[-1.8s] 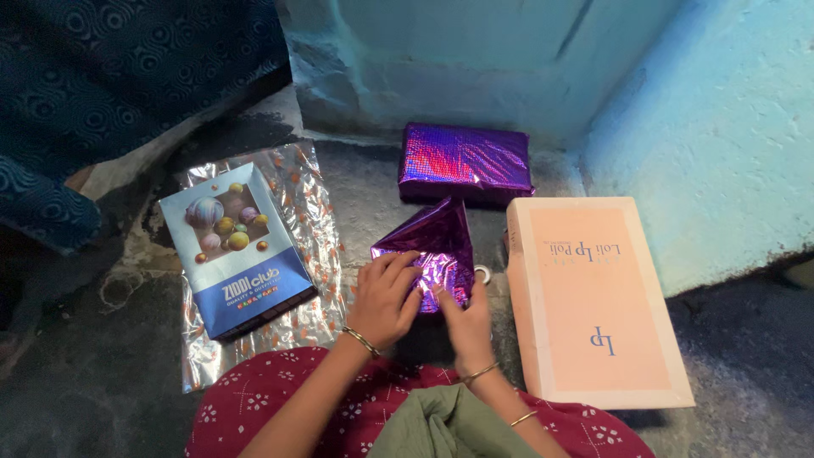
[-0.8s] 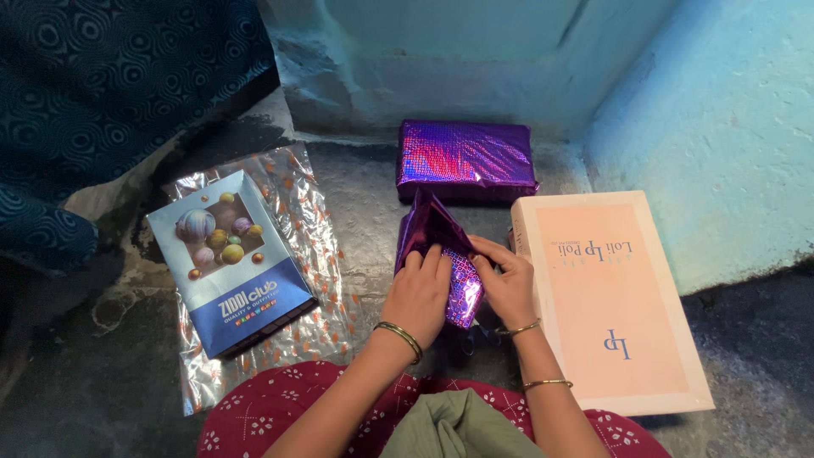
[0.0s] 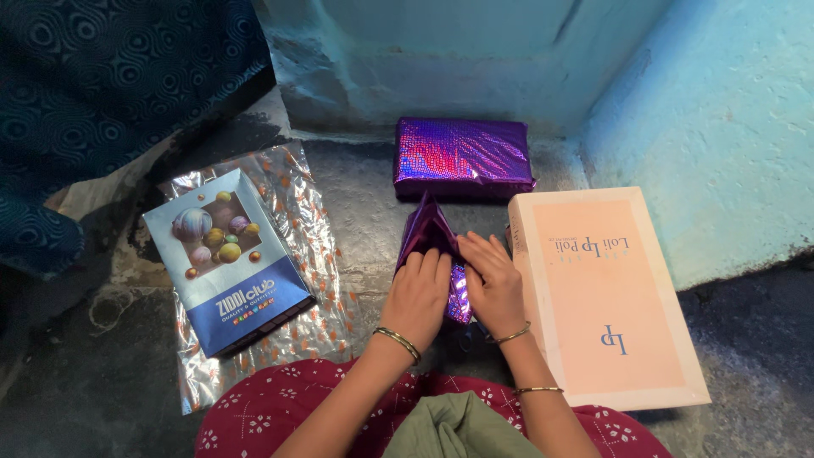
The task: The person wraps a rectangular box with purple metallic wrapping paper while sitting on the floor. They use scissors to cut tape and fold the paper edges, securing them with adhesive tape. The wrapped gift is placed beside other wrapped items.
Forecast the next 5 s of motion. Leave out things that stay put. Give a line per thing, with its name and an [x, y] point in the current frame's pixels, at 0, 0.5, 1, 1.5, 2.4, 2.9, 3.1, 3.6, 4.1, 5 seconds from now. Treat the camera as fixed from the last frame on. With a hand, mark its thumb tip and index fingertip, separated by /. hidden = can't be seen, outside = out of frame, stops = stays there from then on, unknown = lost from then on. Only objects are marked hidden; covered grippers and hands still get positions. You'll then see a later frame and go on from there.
left hand: [439, 286]/[444, 257] [438, 295]/[441, 266] [435, 306]/[437, 283] [430, 309]/[434, 280] [425, 244]/[446, 219] [384, 238]/[402, 230] [391, 234]/[389, 208] [443, 319]/[435, 275] [444, 316]/[433, 273] [397, 251]/[411, 221]
right hand: [470, 263]/[460, 242] [457, 271]/[456, 250] [449, 284]/[449, 259] [447, 286]/[451, 257] [447, 294]/[448, 266] [449, 297]/[443, 258] [448, 297]/[445, 258] [447, 291]/[462, 256] [444, 295]/[444, 263] [443, 295]/[443, 266]

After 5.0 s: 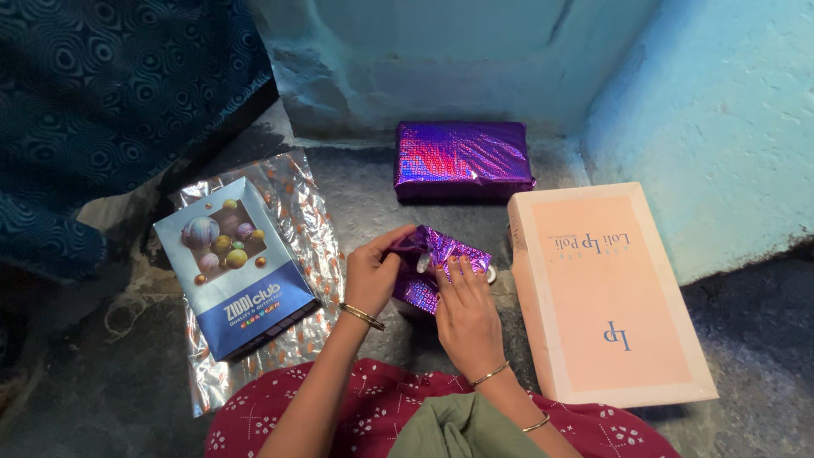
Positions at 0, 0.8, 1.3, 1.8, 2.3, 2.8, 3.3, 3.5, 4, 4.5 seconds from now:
left hand: [395, 253]/[409, 223] [445, 279]/[361, 223] [440, 270]/[367, 233] [433, 268]/[381, 238] [422, 267]/[361, 245] [428, 271]/[380, 245] [413, 264]/[399, 238] [395, 271]/[389, 238] [339, 245]/[332, 225] [430, 272]/[368, 241]

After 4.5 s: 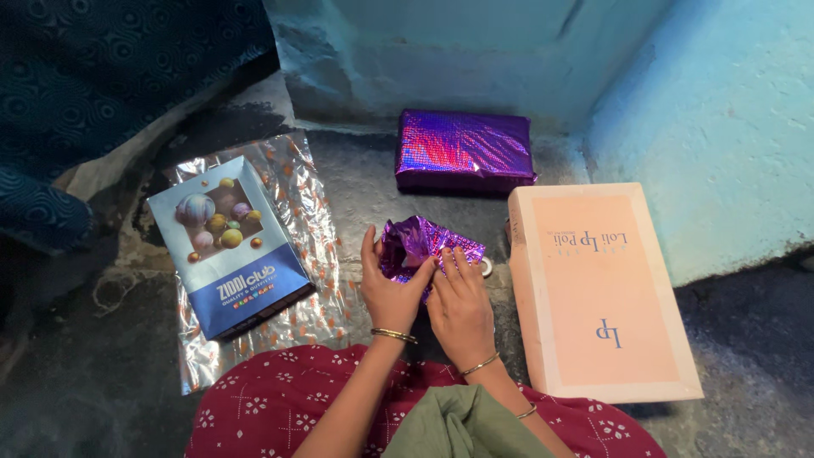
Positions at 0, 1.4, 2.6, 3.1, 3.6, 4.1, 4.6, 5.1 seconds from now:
small box in purple metallic wrapping paper: [430, 258] [429, 280] [448, 262] [446, 262] [443, 262] [442, 264] [442, 253] [438, 252]
left hand: [432, 261]/[370, 227] [424, 262]/[398, 237] [449, 307]/[408, 236] [457, 307]/[437, 259] [451, 306]/[437, 260] [446, 304]/[447, 272] [438, 296]/[440, 271] [449, 289]/[438, 268]
right hand: [435, 289]/[437, 265] [423, 255]/[392, 254] [476, 293]/[454, 273] [468, 294]/[456, 277] [476, 302]/[466, 290] [477, 312]/[462, 296] [459, 336]/[455, 292] [469, 343]/[478, 305]

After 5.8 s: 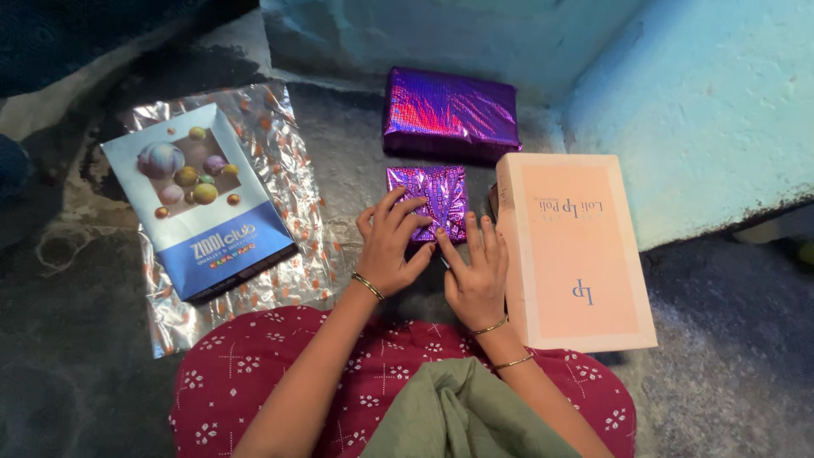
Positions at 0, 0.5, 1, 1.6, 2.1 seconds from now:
small roll of adhesive tape: hidden [473, 229] [475, 226] [484, 174] [437, 139]
left hand: [433, 252]/[426, 224] [437, 240]/[425, 218] [441, 239]/[430, 218] [442, 238]/[426, 201] [439, 244]/[423, 208]
right hand: [455, 265]/[441, 230] [491, 261]/[504, 234] [465, 234]/[482, 223] [492, 198]/[494, 176] [452, 172]/[454, 155]

